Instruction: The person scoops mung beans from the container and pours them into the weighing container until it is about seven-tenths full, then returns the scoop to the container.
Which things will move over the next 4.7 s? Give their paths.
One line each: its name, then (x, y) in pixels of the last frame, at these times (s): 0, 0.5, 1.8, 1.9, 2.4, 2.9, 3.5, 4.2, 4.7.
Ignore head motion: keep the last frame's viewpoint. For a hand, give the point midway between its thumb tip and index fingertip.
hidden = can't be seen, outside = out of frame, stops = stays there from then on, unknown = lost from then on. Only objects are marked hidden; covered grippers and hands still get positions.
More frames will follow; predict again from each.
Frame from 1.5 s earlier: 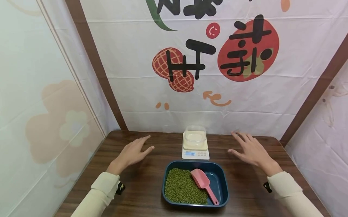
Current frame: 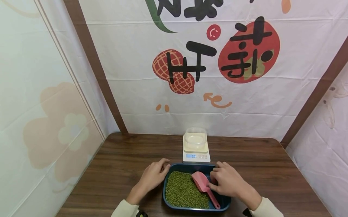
pink plastic scoop: (203, 184) (203, 183) (202, 179) (203, 179) (208, 176) (214, 175) (216, 176) (208, 177) (204, 176)
right hand: (204, 184) (202, 190) (203, 180) (204, 179) (207, 176) (212, 174) (214, 176) (206, 176) (203, 176)

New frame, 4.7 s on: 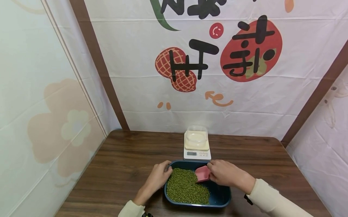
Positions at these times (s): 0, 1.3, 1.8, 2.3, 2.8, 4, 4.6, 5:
pink plastic scoop: (205, 174) (197, 175) (195, 176) (193, 176) (191, 177) (186, 180) stops
right hand: (203, 173) (196, 175) (193, 175) (191, 177) (188, 177) (183, 181) stops

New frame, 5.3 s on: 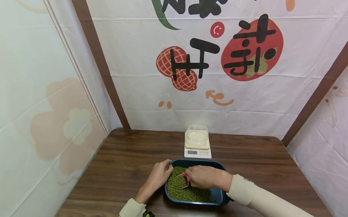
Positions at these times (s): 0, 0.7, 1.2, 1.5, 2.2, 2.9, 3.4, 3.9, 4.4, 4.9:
pink plastic scoop: (185, 179) (187, 179) (188, 179) (188, 177) (189, 174) (193, 166) (197, 159) (199, 153) (201, 147) (203, 141)
right hand: (182, 181) (185, 181) (188, 179) (189, 177) (190, 174) (194, 167) (197, 161) (199, 156) (201, 151) (202, 145)

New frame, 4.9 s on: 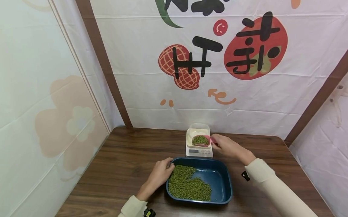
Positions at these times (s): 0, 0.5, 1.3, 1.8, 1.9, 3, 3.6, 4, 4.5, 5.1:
pink plastic scoop: (204, 140) (206, 135) (209, 132) (210, 132) stops
right hand: (204, 144) (206, 140) (209, 137) (209, 135) (209, 135) (210, 133) (210, 133) stops

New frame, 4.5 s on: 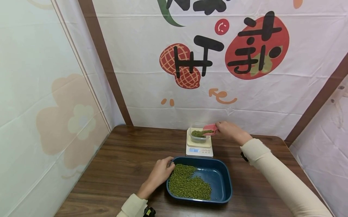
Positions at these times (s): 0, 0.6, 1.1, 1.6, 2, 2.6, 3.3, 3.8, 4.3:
pink plastic scoop: (212, 130) (211, 129) (212, 130) (214, 133) (213, 142) (215, 158) (217, 173) (218, 179) (216, 182)
right hand: (209, 131) (210, 130) (210, 131) (213, 136) (213, 144) (216, 159) (218, 173) (217, 178) (215, 181)

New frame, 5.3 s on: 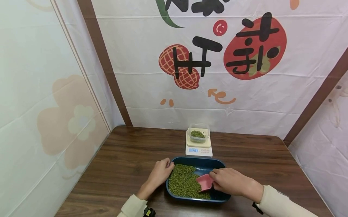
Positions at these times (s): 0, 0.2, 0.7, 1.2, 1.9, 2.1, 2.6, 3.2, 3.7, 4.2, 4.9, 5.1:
pink plastic scoop: (207, 181) (206, 182) (202, 181) (199, 180) (195, 179) (194, 179) (191, 179) (187, 179) stops
right hand: (206, 182) (204, 182) (201, 181) (198, 180) (194, 180) (193, 180) (189, 181) (184, 180) (182, 180) (182, 180) (185, 180) (186, 180)

